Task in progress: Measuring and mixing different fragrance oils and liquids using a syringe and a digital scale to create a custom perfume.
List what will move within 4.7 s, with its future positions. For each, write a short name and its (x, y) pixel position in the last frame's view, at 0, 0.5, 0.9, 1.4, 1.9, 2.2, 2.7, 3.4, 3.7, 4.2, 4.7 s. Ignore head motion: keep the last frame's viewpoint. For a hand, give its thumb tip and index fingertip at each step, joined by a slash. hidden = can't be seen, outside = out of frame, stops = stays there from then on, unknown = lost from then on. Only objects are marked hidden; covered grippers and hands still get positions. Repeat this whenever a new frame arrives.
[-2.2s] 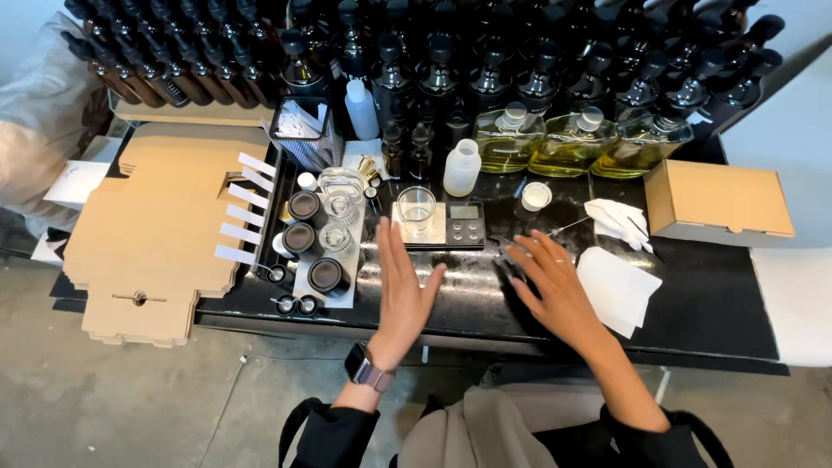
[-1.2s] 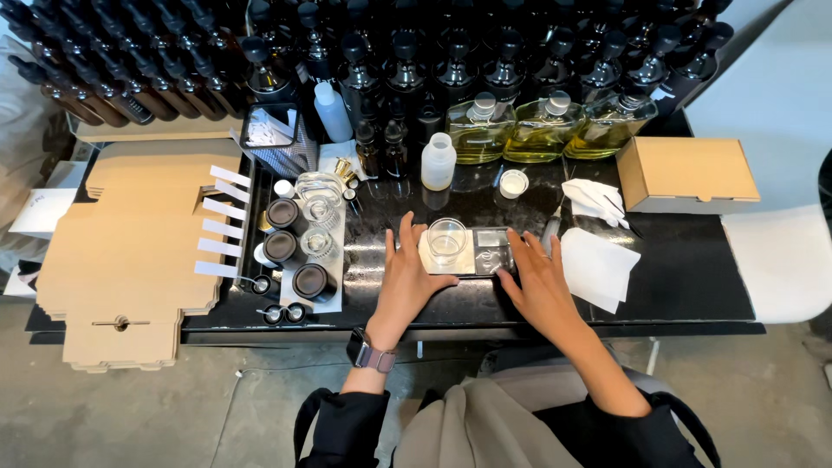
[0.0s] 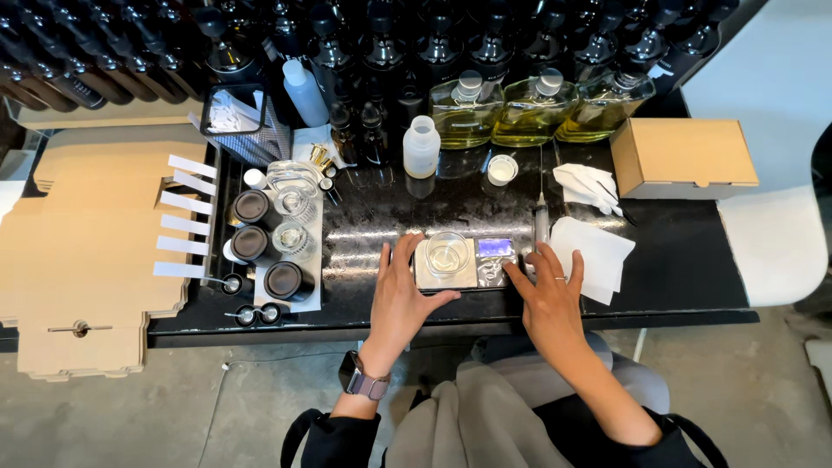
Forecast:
flat glass bottle of yellow oil: (533, 112) (533, 112) (533, 112) (533, 112) (533, 112) (532, 108) (489, 173) (454, 198) stops
silver screw cap: (549, 81) (549, 81) (549, 81) (549, 81) (549, 81) (552, 75) (518, 139) (471, 178) stops
left hand: (459, 299)/(412, 233) (460, 298)/(414, 233) (457, 298)/(414, 233) (460, 298)/(414, 237) (459, 295)/(420, 238) (456, 292)/(406, 220) (448, 213)/(419, 154) (458, 223)/(448, 185) stops
right hand: (526, 283)/(506, 268) (560, 199)/(532, 192) (531, 282)/(509, 269) (530, 283)/(511, 270) (547, 97)/(557, 56) (539, 92)/(543, 73) (500, 154)/(511, 127) (452, 194)/(464, 162) (458, 191)/(464, 183) (451, 200)/(459, 153) (465, 201)/(444, 169)

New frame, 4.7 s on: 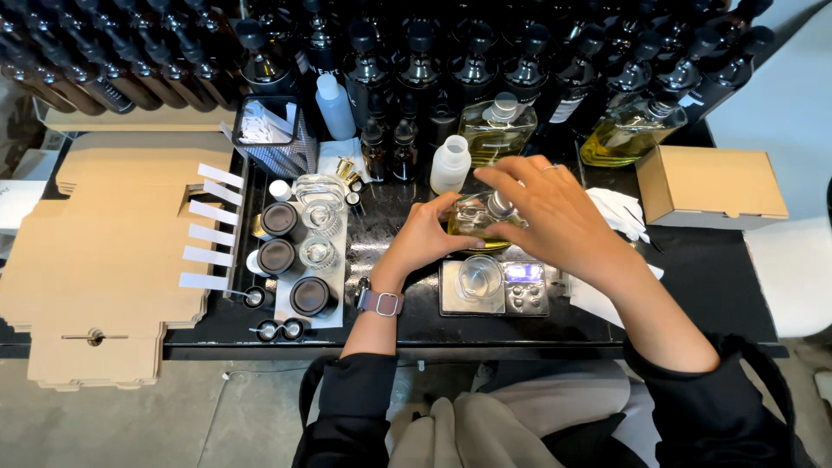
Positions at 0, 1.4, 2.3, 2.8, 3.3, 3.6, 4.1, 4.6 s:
plastic syringe with needle: (570, 253) (570, 253) (682, 162) (530, 147) (516, 153) (522, 147) (583, 137) (610, 201)
silver screw cap: (501, 203) (538, 235) stops
right hand: (498, 224)/(478, 191) (595, 292)/(567, 293) (766, 158)/(729, 137) (564, 119)/(528, 121) (538, 114)/(504, 125) (551, 109)/(508, 93) (633, 95)/(561, 119) (694, 161)/(621, 216)

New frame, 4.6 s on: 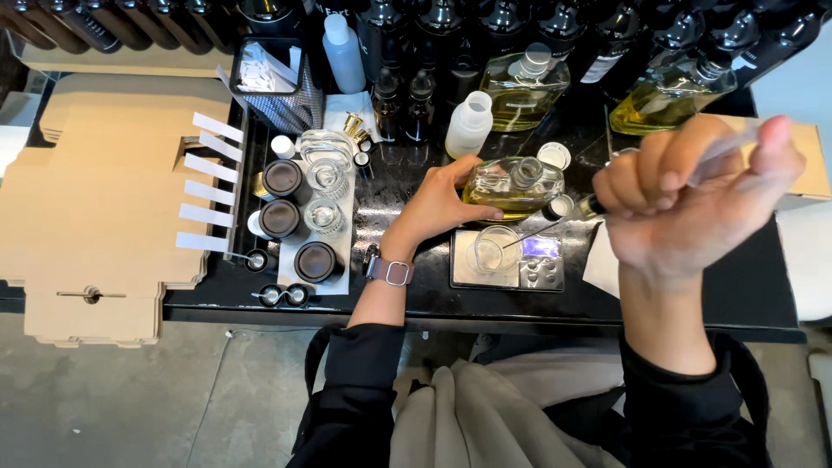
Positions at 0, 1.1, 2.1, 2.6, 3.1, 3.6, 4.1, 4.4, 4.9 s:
plastic syringe with needle: (670, 175) (583, 199) (554, 126) (563, 121) (747, 144) (631, 191) (612, 196) (600, 199) (725, 157)
right hand: (792, 131)/(682, 193) (626, 156)/(590, 175) (587, 88)/(554, 104) (604, 78)/(559, 85) outside/(789, 164) (726, 154)/(634, 201) (674, 153)/(613, 181) (654, 160)/(599, 168) outside/(791, 148)

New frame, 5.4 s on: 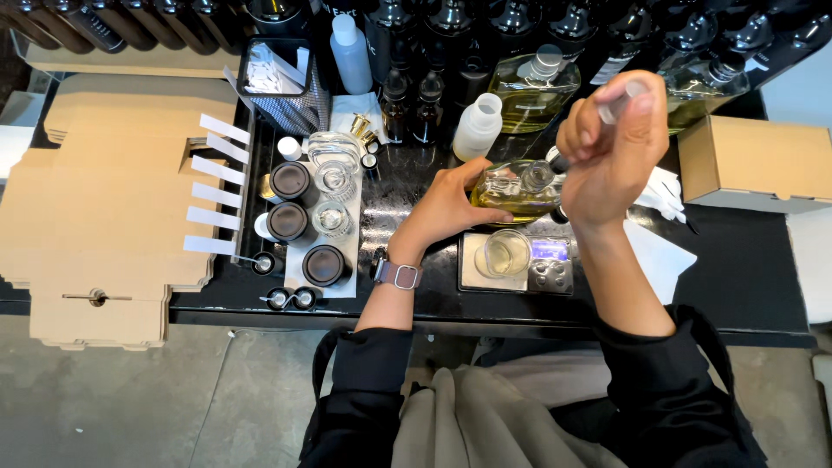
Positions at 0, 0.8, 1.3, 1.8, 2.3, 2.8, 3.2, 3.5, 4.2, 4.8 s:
plastic syringe with needle: (591, 127) (616, 121) (710, 191) (632, 201) (638, 207) (658, 130) (575, 132) (575, 129) (734, 169) (611, 224)
right hand: (645, 96)/(604, 103) (688, 92)/(618, 95) outside/(767, 184) (718, 158)/(645, 177) (713, 163)/(670, 191) (760, 108)/(700, 108) (616, 94)/(580, 107) (619, 90)/(580, 97) outside/(771, 189) (673, 200)/(627, 194)

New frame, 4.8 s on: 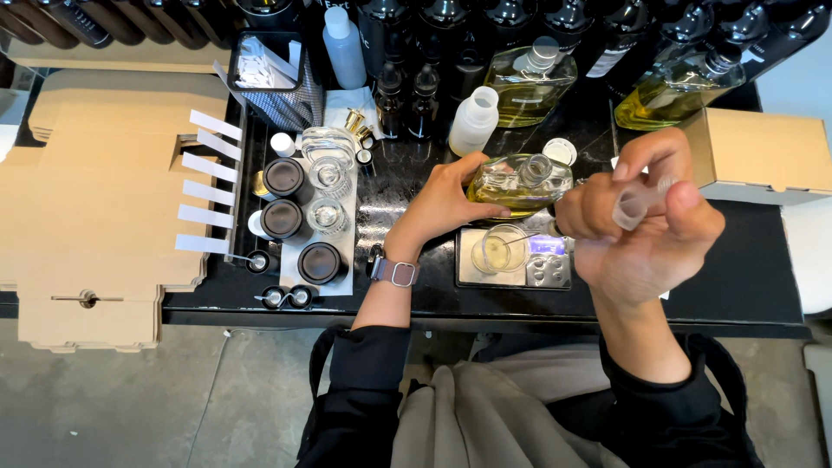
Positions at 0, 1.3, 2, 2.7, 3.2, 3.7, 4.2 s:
plastic syringe with needle: (611, 214) (625, 122) (587, 117) (720, 199) (629, 210) (613, 214) (738, 135)
right hand: (674, 188)/(626, 184) (699, 111)/(664, 100) (648, 77)/(600, 80) (815, 184)/(785, 226) (713, 172)/(641, 194) (665, 185)/(633, 194) outside/(772, 150)

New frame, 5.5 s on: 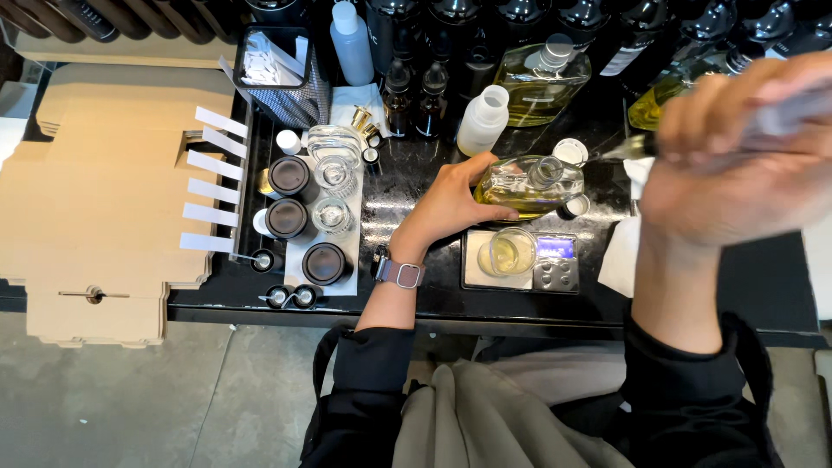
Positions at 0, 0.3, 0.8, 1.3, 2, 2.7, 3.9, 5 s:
plastic syringe with needle: (715, 133) (743, 193) (660, 207) (645, 210) (729, 141) (609, 116) (655, 208) (615, 119)
right hand: outside/(744, 119) outside/(812, 206) (763, 165)/(668, 205) (719, 170)/(661, 196) outside/(774, 125) (666, 82)/(621, 79) (752, 172)/(680, 176) (673, 91)/(635, 100)

